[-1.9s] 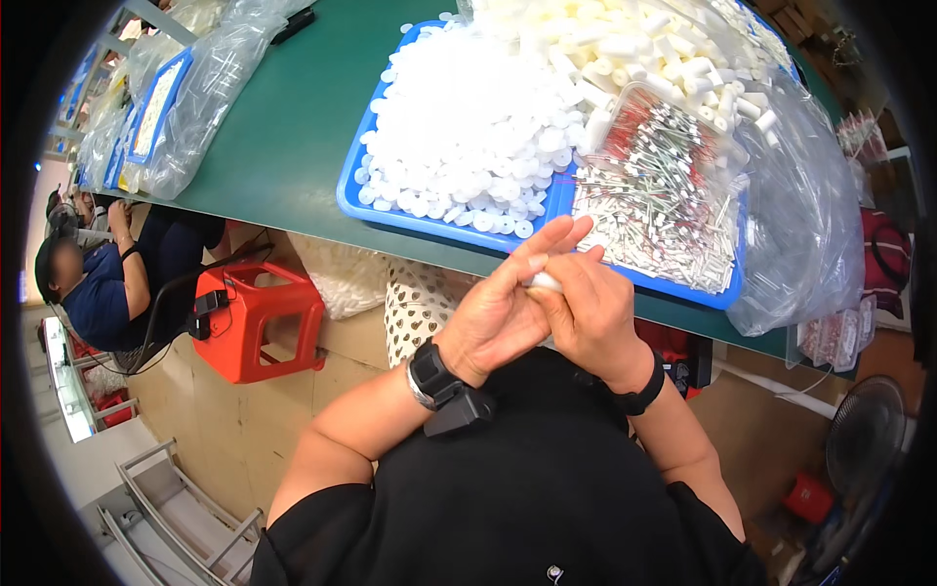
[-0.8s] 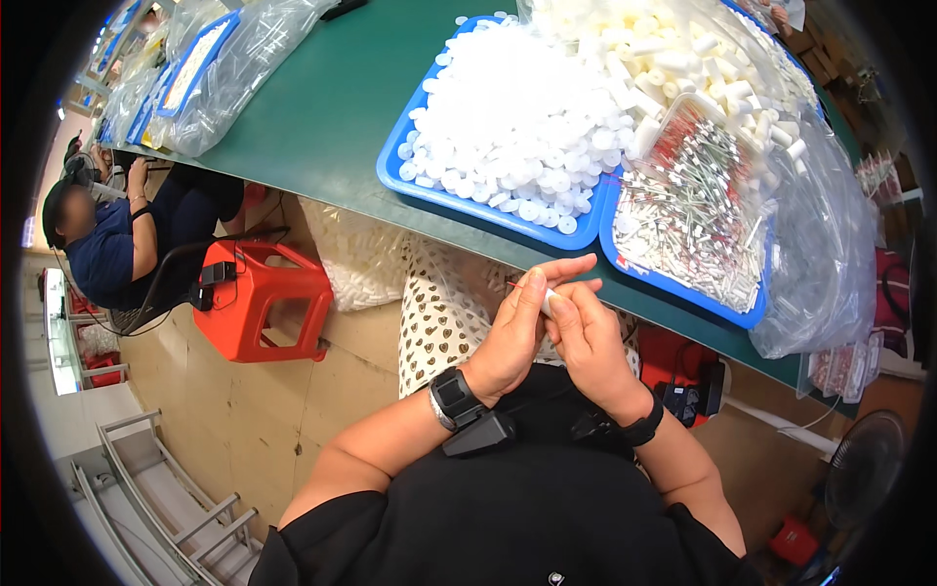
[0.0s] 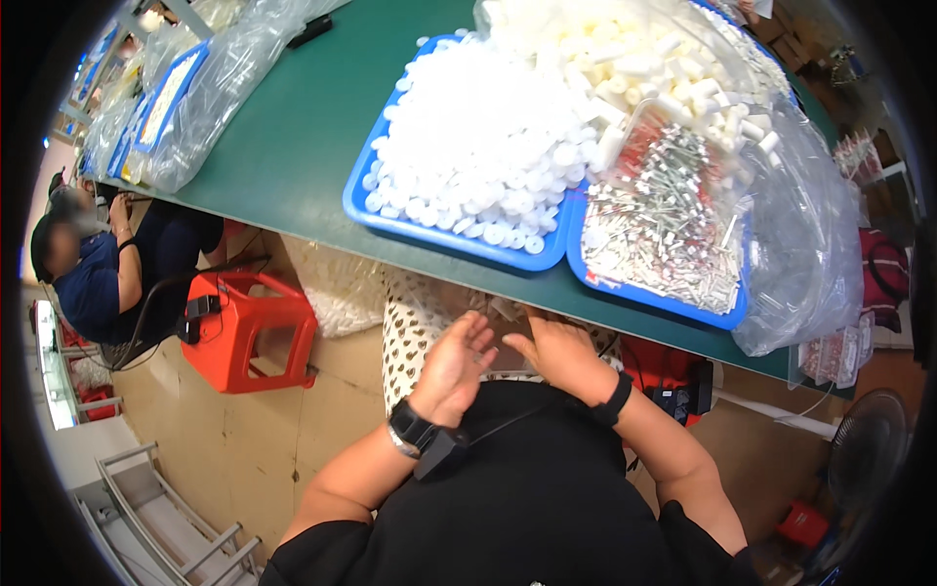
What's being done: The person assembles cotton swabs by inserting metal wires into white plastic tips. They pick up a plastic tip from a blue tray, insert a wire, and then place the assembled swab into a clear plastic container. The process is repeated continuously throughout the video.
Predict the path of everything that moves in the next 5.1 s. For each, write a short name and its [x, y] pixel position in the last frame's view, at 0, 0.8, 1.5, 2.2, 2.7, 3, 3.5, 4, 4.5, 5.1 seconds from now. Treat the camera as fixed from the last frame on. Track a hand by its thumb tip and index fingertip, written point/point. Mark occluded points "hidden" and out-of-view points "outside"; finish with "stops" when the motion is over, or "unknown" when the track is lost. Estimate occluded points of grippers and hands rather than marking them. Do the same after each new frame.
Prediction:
open clear plastic container: [663, 164] [672, 168] [717, 133] [864, 323] [745, 312] [741, 346] [738, 357] [741, 361] [737, 369] [744, 378]
stack of lidded clear boxes of wires: [827, 356] [827, 356] [827, 356] [827, 356] [827, 356] [827, 356] [827, 356] [831, 354] [829, 352] [844, 370]
left hand: [468, 312]/[485, 316] [611, 277]/[614, 264] [646, 275]/[658, 253] [666, 214]/[658, 224] [738, 347]/[734, 276] [727, 366]/[731, 299] [726, 372]/[728, 313] [730, 375]/[730, 319] [726, 377]/[725, 323] [731, 384]/[732, 334]
right hand: [512, 342]/[527, 310] [738, 176]/[738, 172] [782, 187]/[787, 188] [859, 353]/[852, 359] [773, 364]/[770, 365] [817, 378]/[813, 378] [814, 374]/[810, 373] [838, 373]/[827, 373] [816, 377]/[813, 372] [829, 401]/[830, 396]

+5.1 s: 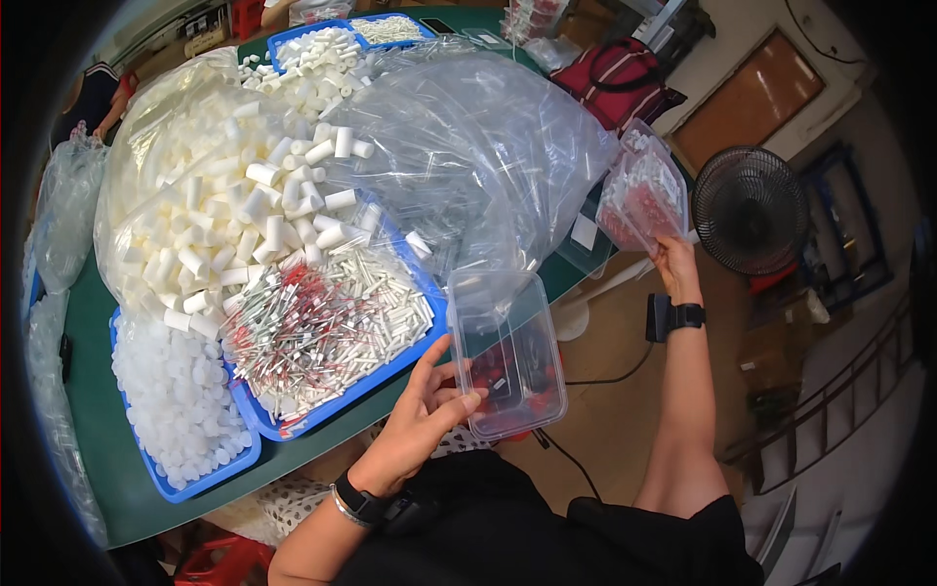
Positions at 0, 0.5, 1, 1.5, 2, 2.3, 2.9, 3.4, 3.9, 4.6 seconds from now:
open clear plastic container: [507, 352] [524, 349] [527, 309] [518, 304] [500, 300] [496, 302] [497, 302] [496, 304] [515, 288] [509, 279]
stack of lidded clear boxes of wires: [644, 198] [646, 202] [587, 248] [562, 257] [547, 261] [545, 262] [545, 264] [542, 265] [536, 250] [523, 242]
left hand: [470, 397]/[450, 339] [490, 393]/[467, 335] [536, 339]/[484, 291] [535, 335]/[485, 287] [537, 336]/[477, 282] [544, 347]/[476, 284] [543, 351]/[473, 284] [540, 343]/[478, 279] [502, 322]/[498, 275] [481, 316]/[464, 288]
right hand: [658, 233]/[655, 227] [671, 238]/[667, 218] [636, 273]/[624, 242] [608, 282]/[600, 250] [595, 272]/[583, 248] [594, 271]/[582, 247] [594, 279]/[583, 254] [586, 271]/[575, 256] [574, 269]/[568, 249] [557, 268]/[545, 251]

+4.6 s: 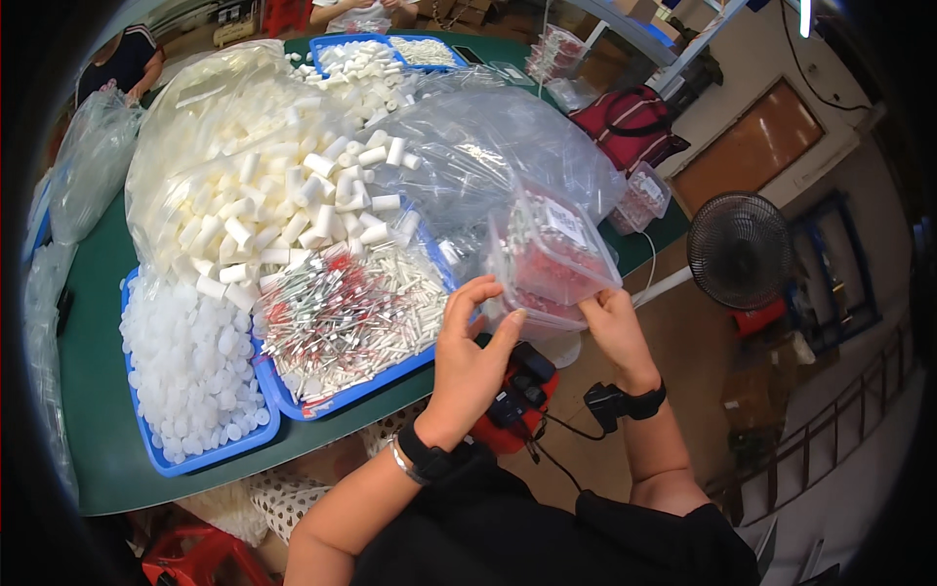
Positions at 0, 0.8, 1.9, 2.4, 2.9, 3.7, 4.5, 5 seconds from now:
open clear plastic container: [534, 289] [518, 290] [502, 294] [502, 296] [502, 297] [509, 294] [612, 271] [595, 262]
stack of lidded clear boxes of wires: [553, 256] [539, 255] [526, 251] [526, 250] [525, 249] [529, 255] [630, 252] [615, 241]
left hand: [512, 315]/[499, 291] [486, 315]/[468, 289] [464, 335]/[439, 308] [462, 334]/[437, 307] [464, 332]/[439, 307] [484, 334]/[460, 296] [503, 372]/[503, 341] [348, 397]/[351, 370]
right hand: [573, 284]/[563, 270] [567, 298]/[558, 288] [641, 236]/[639, 235] [636, 229]/[639, 229] [639, 227]/[638, 229] [564, 313]/[546, 301] [633, 291]/[629, 282] [644, 274]/[652, 270]

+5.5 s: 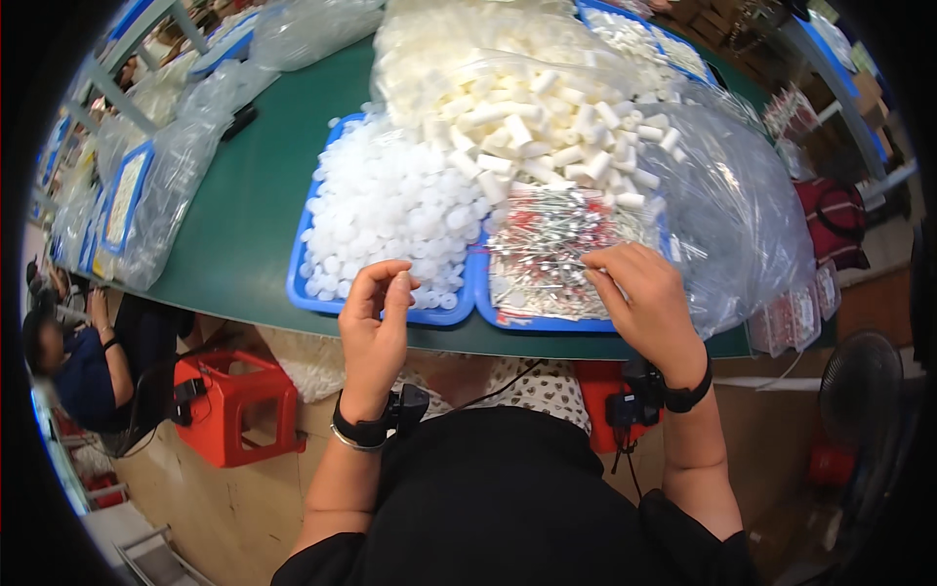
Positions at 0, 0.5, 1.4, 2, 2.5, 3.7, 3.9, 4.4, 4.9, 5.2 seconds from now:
translucent white plastic disc: hidden hidden [444, 245] [501, 309] [500, 306] [491, 307] [496, 308] [506, 309] [502, 311] [455, 283]
wire with white connector and red tip: hidden hidden [621, 263] [558, 300] [554, 302] [521, 317] [529, 319] [523, 317] [510, 315] [477, 296]
left hand: [406, 279]/[409, 267] [440, 266]/[434, 242] [451, 253]/[444, 240] [481, 297]/[504, 290] [483, 297]/[500, 290] [476, 299]/[494, 293] [482, 301]/[499, 294] [490, 307]/[500, 290] [492, 314]/[513, 302] [443, 286]/[456, 271]
right hand: [598, 274]/[598, 262] [575, 242]/[578, 241] [630, 264]/[625, 251] [564, 300]/[559, 292] [563, 303]/[560, 293] [539, 323]/[538, 315] [531, 325]/[531, 313] [524, 325]/[523, 308] [517, 322]/[519, 312] [545, 303]/[545, 291]

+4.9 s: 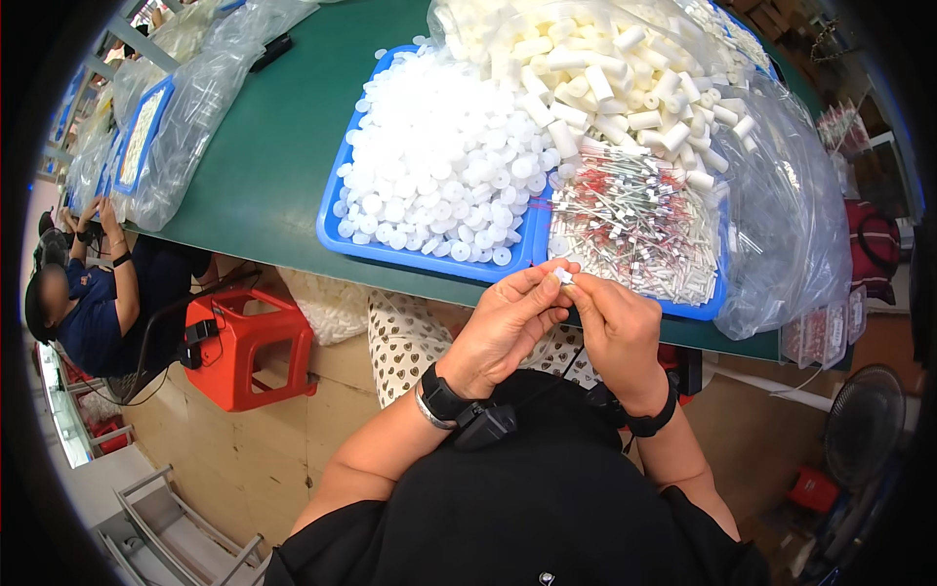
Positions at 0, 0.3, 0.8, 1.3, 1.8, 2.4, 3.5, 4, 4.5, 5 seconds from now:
translucent white plastic disc: [561, 275] [513, 238] [506, 243] [500, 234] [517, 235] [524, 241] [513, 235] [562, 255] [556, 270] [545, 283]
wire with white connector and red tip: [568, 281] [536, 256] [532, 257] [529, 245] [543, 246] [549, 251] [536, 252] [586, 277] [572, 285] [576, 320]
small white sleeve: hidden hidden hidden hidden [578, 256] [567, 258] [541, 256] [589, 279] hidden hidden
white foam cylinder: hidden hidden hidden hidden hidden hidden [576, 138] [574, 281] [572, 285] [562, 303]
left hand: [550, 278]/[570, 267] [501, 240]/[514, 224] [488, 237]/[504, 226] [483, 229]/[500, 218] [500, 230]/[516, 218] [507, 237]/[524, 225] [499, 231]/[524, 219] [551, 255]/[569, 244] [549, 272]/[563, 253] [559, 292]/[563, 277]
right hand: [575, 290]/[580, 279] [606, 273]/[607, 260] [568, 268]/[572, 265] [583, 258]/[580, 241] [583, 266]/[588, 260] [580, 266]/[585, 258] [579, 153]/[586, 133] [572, 293]/[579, 278] [585, 293]/[586, 282] [719, 238]/[728, 231]

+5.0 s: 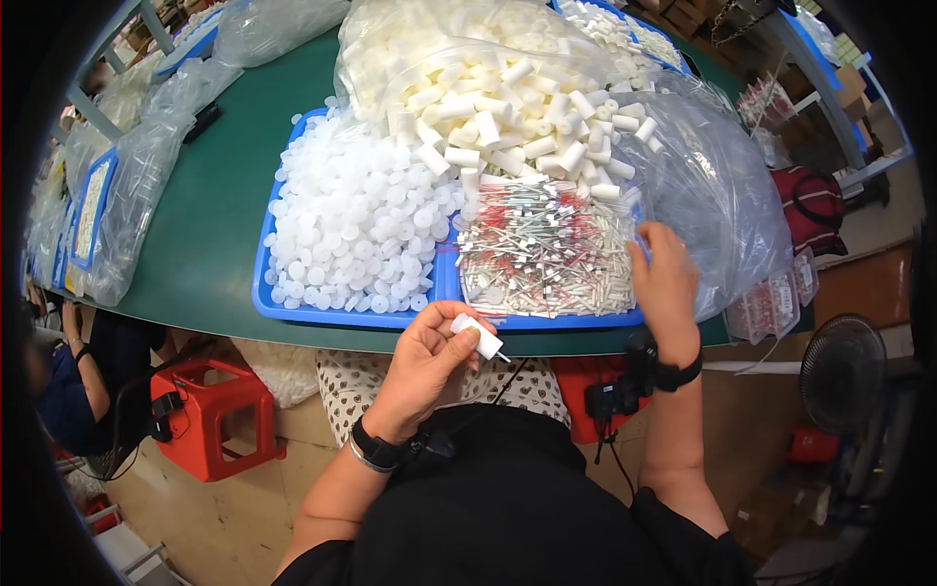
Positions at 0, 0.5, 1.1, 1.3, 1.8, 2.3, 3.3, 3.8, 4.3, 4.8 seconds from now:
wire with white connector and red tip: [495, 352] [499, 334] [491, 332] [493, 330] hidden hidden hidden hidden hidden hidden
white foam cylinder: [479, 338] [481, 331] [474, 332] [474, 330] [483, 349] [465, 366] [423, 380] [390, 384] [397, 381] [425, 385]
left hand: [473, 329]/[477, 314] [471, 313]/[494, 318] [471, 320]/[480, 316] [479, 329]/[481, 319] [508, 353]/[516, 310] [451, 345]/[492, 319] [386, 360]/[432, 341] [357, 356]/[405, 344] [371, 354]/[417, 360] [404, 367]/[442, 361]
right hand: [635, 245]/[643, 236] [569, 316]/[578, 293] [512, 353]/[514, 328] [503, 356]/[507, 334] [491, 363]/[489, 342] [459, 373]/[461, 354] [422, 390]/[419, 370] [391, 375]/[387, 397] [401, 375]/[394, 392] [422, 394]/[427, 389]

